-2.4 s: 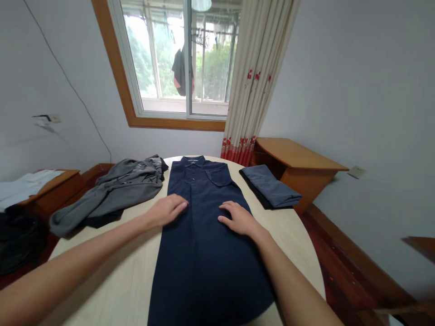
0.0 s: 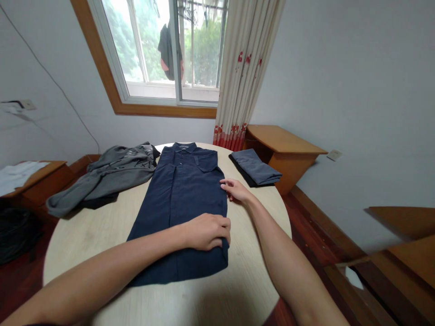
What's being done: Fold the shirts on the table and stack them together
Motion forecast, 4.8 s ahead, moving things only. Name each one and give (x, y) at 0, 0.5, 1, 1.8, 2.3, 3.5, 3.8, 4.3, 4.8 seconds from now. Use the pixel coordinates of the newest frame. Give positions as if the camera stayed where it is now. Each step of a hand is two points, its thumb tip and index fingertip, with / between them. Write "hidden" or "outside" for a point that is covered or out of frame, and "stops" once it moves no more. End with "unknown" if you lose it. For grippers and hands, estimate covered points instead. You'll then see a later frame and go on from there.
navy button-up shirt: (186, 204) (185, 204) (190, 200) (187, 201) (192, 203) (198, 204) stops
left hand: (224, 242)/(228, 246) (198, 240)/(205, 242) (199, 245)/(196, 244) (184, 243)/(174, 244) (176, 203)/(178, 190) (195, 225)/(200, 209) (201, 251)/(214, 230) (200, 242)/(212, 239) (195, 243)/(207, 224)

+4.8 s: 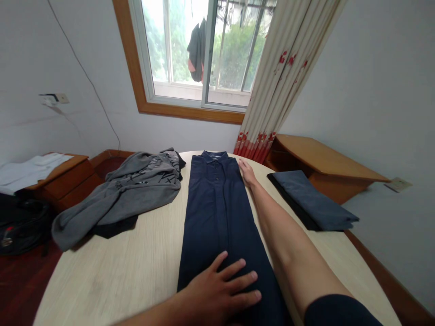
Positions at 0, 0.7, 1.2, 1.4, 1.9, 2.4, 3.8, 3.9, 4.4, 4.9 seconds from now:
navy button-up shirt: (219, 220) (219, 220) (216, 239) (223, 267) (211, 206) (213, 217) (215, 249) (215, 251) (226, 273) (234, 317)
left hand: outside/(263, 299) (176, 279)/(198, 269) outside outside (192, 213)/(184, 206) (193, 280)/(177, 227) (194, 196)/(192, 189) (189, 193)/(188, 186) (185, 295)/(181, 255) outside/(202, 302)
right hand: (238, 159)/(237, 157) (282, 283)/(262, 272) outside outside (250, 223)/(250, 214) (266, 271)/(263, 260) (247, 208)/(244, 199) (247, 212)/(245, 198) (280, 295)/(268, 266) (268, 304)/(258, 266)

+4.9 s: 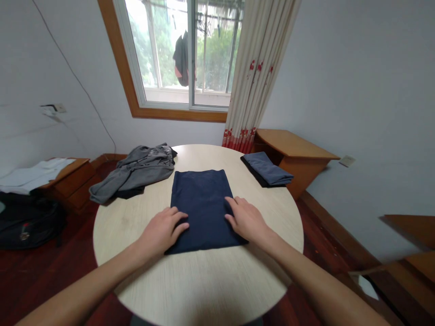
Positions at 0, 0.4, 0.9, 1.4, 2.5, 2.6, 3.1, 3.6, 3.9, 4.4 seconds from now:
navy button-up shirt: (202, 209) (205, 203) (205, 203) (205, 203) (204, 190) (205, 188) (205, 188) (207, 186) (207, 189) (205, 179)
left hand: (189, 226)/(190, 220) (201, 232)/(201, 212) (198, 222)/(198, 206) (204, 186)/(202, 178) (178, 196)/(178, 185) (178, 195)/(178, 185) (185, 194)/(185, 192) (182, 194)/(185, 196) (178, 192)/(184, 186) (186, 192)/(186, 192)
right hand: (226, 216)/(223, 202) (207, 214)/(208, 198) (219, 204)/(221, 191) (205, 183)/(205, 176) (230, 188)/(230, 185) (229, 191)/(229, 186) (229, 197)/(225, 191) (232, 191)/(232, 185) (241, 203)/(239, 196) (231, 182)/(230, 174)

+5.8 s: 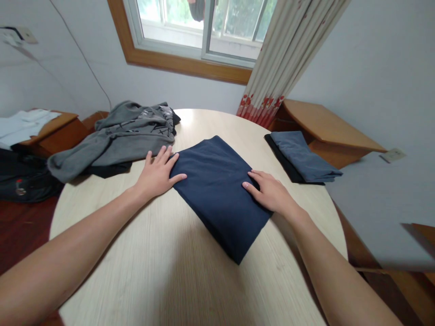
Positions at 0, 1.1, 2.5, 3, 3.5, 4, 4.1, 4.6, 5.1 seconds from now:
navy button-up shirt: (221, 190) (215, 233) (216, 191) (214, 190) (211, 171) (213, 173) (213, 174) (211, 191) (211, 192)
left hand: (185, 173)/(180, 155) (204, 185)/(200, 166) (176, 186)/(192, 178) (176, 191)/(190, 190) (185, 170)/(182, 160) (180, 189)/(178, 161) (179, 191)/(177, 162) (182, 172)/(175, 167) (181, 168)/(182, 160)
right hand: (243, 182)/(246, 177) (221, 181)/(224, 165) (262, 188)/(251, 172) (254, 197)/(241, 193) (250, 171)/(249, 170) (248, 182)/(251, 174) (247, 185)/(253, 179) (249, 176)/(250, 174) (247, 173)/(242, 167)

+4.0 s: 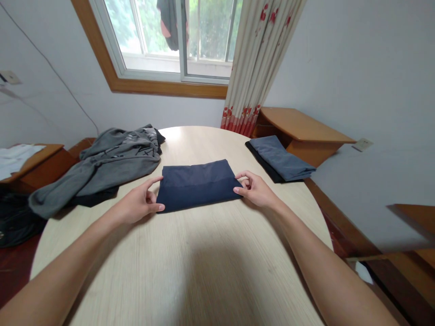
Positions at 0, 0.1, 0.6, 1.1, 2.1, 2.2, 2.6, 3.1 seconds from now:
navy button-up shirt: (199, 186) (199, 187) (199, 204) (199, 204) (200, 199) (200, 199) (198, 201) (202, 195)
left hand: (167, 206)/(164, 179) (167, 209)/(164, 180) (167, 190)/(162, 185) (166, 186)/(167, 178) (200, 208)/(202, 191) (198, 206)/(197, 188) (175, 189)/(170, 176) (188, 202)/(188, 184)
right hand: (231, 189)/(234, 181) (231, 193)/(237, 186) (231, 184)/(234, 182) (229, 181)/(225, 176) (198, 203)/(193, 185) (196, 204)/(196, 185) (215, 187)/(220, 175) (214, 192)/(216, 178)

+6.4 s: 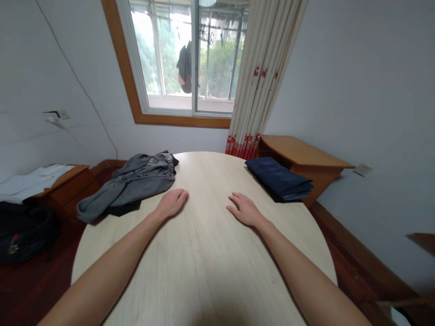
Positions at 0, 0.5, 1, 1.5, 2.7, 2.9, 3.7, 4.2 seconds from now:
gray printed sweatshirt: (133, 183) (137, 179) (151, 187) (180, 205) (237, 209) (236, 211) (233, 214) (228, 216)
black shirt: (125, 208) (125, 208) (125, 208) (125, 208) (154, 217) (156, 214) (150, 184) (143, 192)
left hand: (188, 190)/(189, 197) (148, 186)/(145, 182) (189, 199)/(193, 195) (218, 233)/(223, 227) (184, 194)/(186, 183) (180, 205)/(178, 189) (172, 174)/(164, 172) (204, 221)/(214, 218)
right hand: (228, 206)/(228, 197) (230, 208)/(229, 199) (230, 206)/(229, 194) (220, 211)/(214, 206) (268, 183)/(268, 178) (249, 191)/(251, 180) (244, 195)/(243, 180) (229, 202)/(227, 186)

